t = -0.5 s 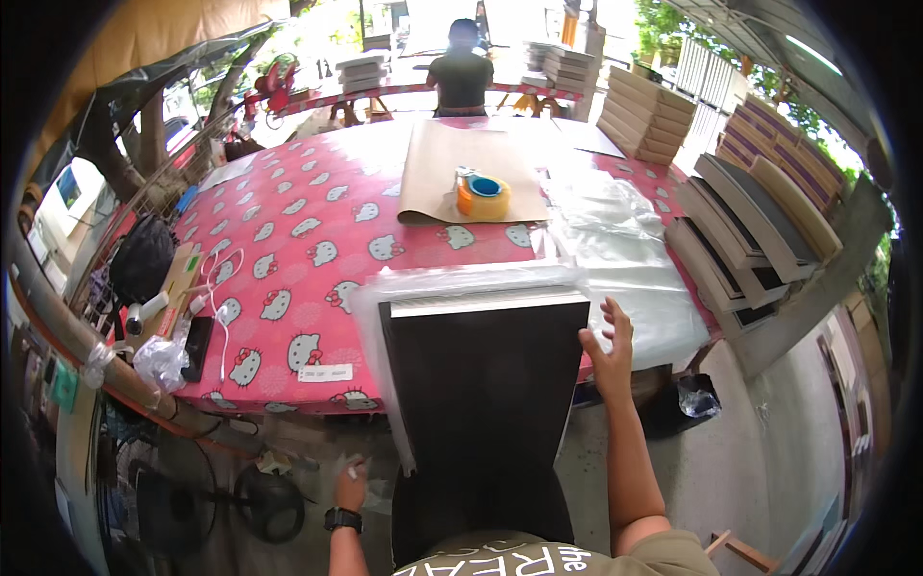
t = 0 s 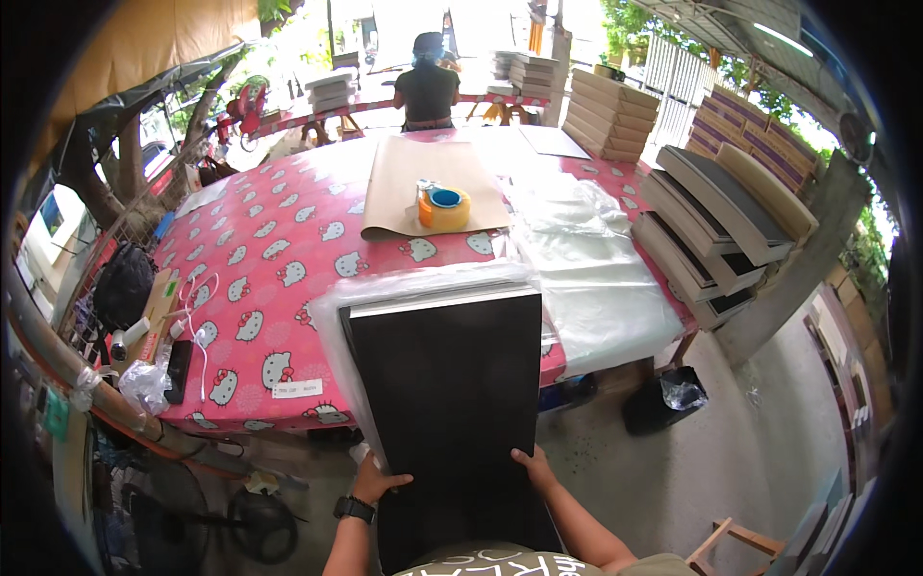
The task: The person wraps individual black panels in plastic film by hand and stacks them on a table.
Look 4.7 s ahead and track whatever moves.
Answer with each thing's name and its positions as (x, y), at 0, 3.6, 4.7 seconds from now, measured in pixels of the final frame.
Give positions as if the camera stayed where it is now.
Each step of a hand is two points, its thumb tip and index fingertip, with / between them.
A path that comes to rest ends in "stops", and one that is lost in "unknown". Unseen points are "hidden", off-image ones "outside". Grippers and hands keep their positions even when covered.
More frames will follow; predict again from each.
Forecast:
black and white panel: (450, 403) (437, 382) (437, 382)
left hand: (408, 479)/(387, 448) (379, 430)/(383, 382) (401, 430)/(419, 446)
right hand: (511, 453)/(511, 438) (469, 441)/(475, 432) (459, 402)/(462, 400)

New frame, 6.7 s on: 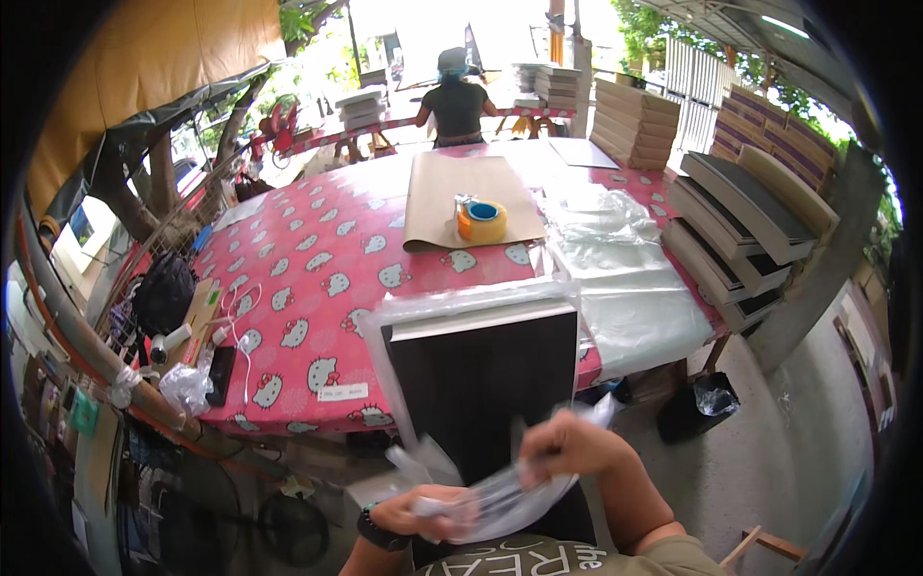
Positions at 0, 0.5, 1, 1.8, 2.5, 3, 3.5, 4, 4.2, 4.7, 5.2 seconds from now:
bunch of clear plastic bags: (505, 408) (412, 463) (442, 529) (477, 516) (340, 504) (426, 439) (467, 441) (484, 448) (482, 454) (481, 463) (479, 455)
black and white panel: (483, 389) (483, 389) (491, 382) (492, 410) (524, 554) stops
clear plastic bag: (512, 497) (523, 460) (508, 370) (493, 411) (525, 556) stops
left hand: (430, 515)/(452, 515) (354, 486)/(386, 473) (388, 357)/(386, 324) (411, 462)/(415, 465) (254, 436)/(240, 428) (420, 413)/(432, 349) (468, 406)/(469, 394) (462, 405)/(466, 397) (462, 410)/(463, 404) (461, 416)/(459, 412) (464, 423)/(469, 411)
right hand: (527, 492)/(519, 482) (646, 445)/(602, 455) (581, 334)/(575, 309) (591, 428)/(585, 424) (591, 485)/(561, 478) (499, 438)/(492, 420) (488, 396)/(489, 391) (483, 412)/(484, 404) (477, 413)/(478, 407) (482, 411)/(488, 406) (485, 407)/(486, 410)

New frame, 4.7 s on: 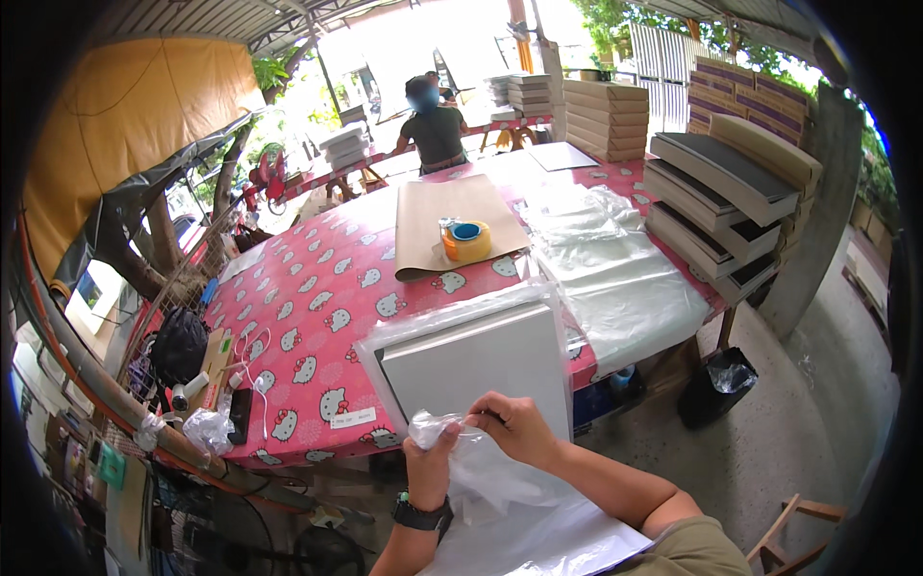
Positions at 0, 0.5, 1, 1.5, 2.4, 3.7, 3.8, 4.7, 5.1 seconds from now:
bunch of clear plastic bags: (476, 468) (474, 461) (446, 450) (383, 474) (377, 466) (421, 457) (414, 463) (328, 453) (286, 445)
black and white panel: (476, 374) (476, 374) (476, 374) (476, 374) (476, 374) (467, 424) (476, 432) (538, 549) (524, 554)
clear plastic bag: hidden hidden (487, 434) (562, 362) (455, 493) (471, 411) (479, 420) (542, 550) (525, 556)
left hand: (451, 426)/(451, 422) (456, 431)/(460, 420) (429, 423)/(450, 429) (290, 462)/(285, 453) (342, 440)/(353, 425) (375, 390)/(370, 377) (364, 397)/(366, 400) (441, 495)/(430, 483) (234, 425)/(223, 407)
right hand: (470, 418)/(476, 413) (473, 415)/(475, 417) (493, 389)/(490, 396) (630, 304)/(622, 308) (575, 512)/(561, 523) (566, 341)/(565, 341) (580, 352)/(583, 357) (580, 450)/(582, 443) (545, 521)/(523, 520)

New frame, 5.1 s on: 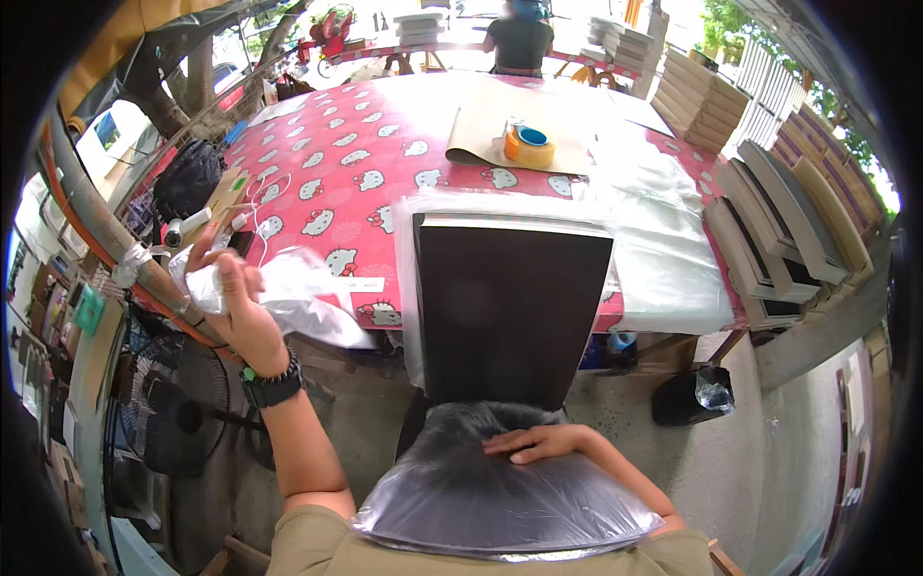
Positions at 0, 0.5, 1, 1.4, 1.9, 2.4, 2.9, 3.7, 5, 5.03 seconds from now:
bunch of clear plastic bags: (281, 295) (461, 325) (464, 344) (467, 330) (473, 337) (441, 354) (450, 358) (335, 337) (424, 370) (421, 364)
clear plastic bag: hidden hidden hidden hidden hidden hidden hidden (661, 293) (513, 308) (509, 297)
left hand: (228, 260)/(220, 238) (475, 283)/(490, 259) (478, 304)/(488, 301) (480, 307)/(484, 299) (508, 306)/(513, 299) (466, 298)/(473, 303) (483, 314)/(482, 315) (234, 331)/(221, 320) (407, 270)/(400, 237) (417, 265)/(404, 226)
right hand: (522, 456)/(498, 447) (493, 321)/(494, 309) (506, 304)/(505, 306) (503, 303)/(504, 305) (523, 294)/(524, 302) (494, 306)/(506, 313) (504, 306)/(517, 323) (688, 256)/(673, 251) (621, 280)/(613, 258) (622, 272)/(614, 239)

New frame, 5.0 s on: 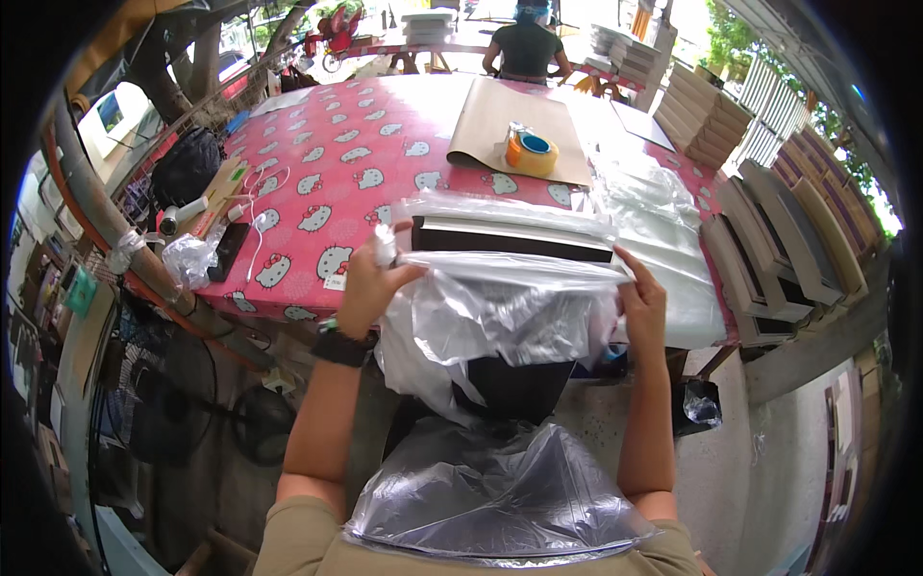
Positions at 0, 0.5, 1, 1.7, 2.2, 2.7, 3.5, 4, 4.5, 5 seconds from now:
bunch of clear plastic bags: (415, 367) (400, 390) (451, 415) (426, 419) (426, 385) (186, 337) (464, 314) (489, 357) (485, 348) (462, 343)
black and white panel: (508, 324) (500, 385) (527, 340) (516, 367) (502, 409) (507, 480) stops
clear plastic bag: (508, 305) (518, 321) (528, 340) (516, 367) (502, 409) (507, 480) stops
left hand: (417, 267)/(406, 227) (395, 291)/(393, 298) (422, 394)/(425, 389) (431, 401)/(431, 405) (425, 388)/(419, 382) (122, 275)/(121, 261) (500, 310)/(494, 271) (498, 332)/(504, 319) (481, 309)/(488, 314) (462, 309)/(471, 323)
right hand: (621, 286)/(616, 253) (627, 308)/(617, 309) (578, 417)/(577, 406) (512, 401)/(509, 389) (512, 408)/(510, 394) (573, 387)/(517, 374) (512, 312)/(513, 309) (528, 313)/(531, 328) (509, 295)/(516, 303) (511, 308)/(509, 316)

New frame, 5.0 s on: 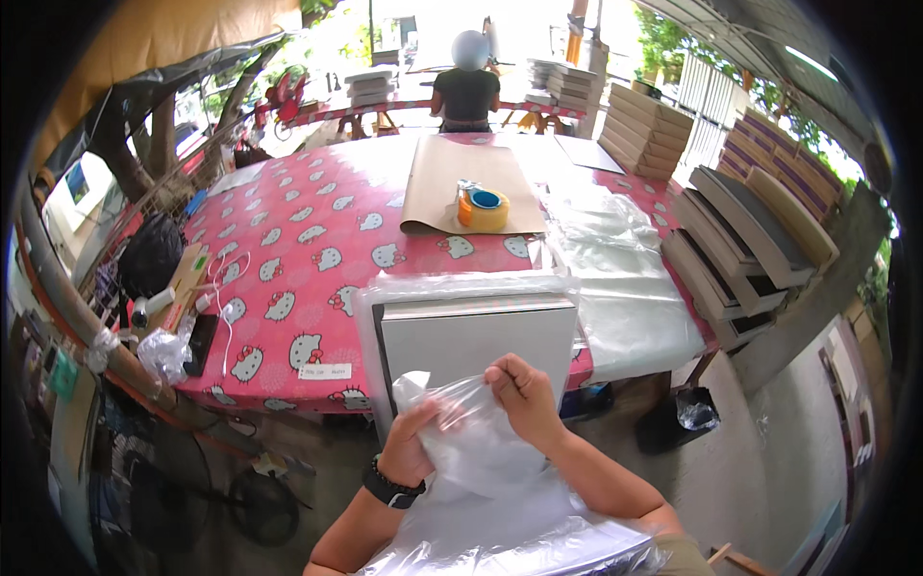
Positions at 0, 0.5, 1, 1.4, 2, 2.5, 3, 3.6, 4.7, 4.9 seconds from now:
bunch of clear plastic bags: (440, 425) (422, 424) (333, 394) (345, 410) (398, 437) (372, 424) (379, 450) (385, 470) (290, 398) (380, 416)
black and white panel: (479, 353) (479, 353) (479, 353) (479, 353) (472, 371) (465, 414) (446, 415) (465, 483) (494, 550) (494, 550)
clear plastic bag: (483, 425) (477, 427) (535, 382) (428, 464) (482, 380) (478, 408) (447, 415) (465, 486) (494, 556) (494, 556)
left hand: (434, 393)/(445, 403) (407, 391)/(413, 388) (382, 415)/(376, 391) (295, 408)/(329, 421) (365, 368)/(358, 331) (357, 379)/(359, 379) (386, 493)/(386, 484) (398, 481)/(393, 469) (303, 367)/(324, 346) (440, 372)/(460, 347)
right hand: (482, 382)/(483, 389) (522, 387)/(509, 391) (489, 413)/(479, 408) (578, 524)/(562, 532) (585, 350)/(575, 333) (583, 369)/(574, 365) (550, 457)/(547, 449) (571, 441)/(507, 434) (475, 462)/(466, 449) (475, 417)/(475, 401)

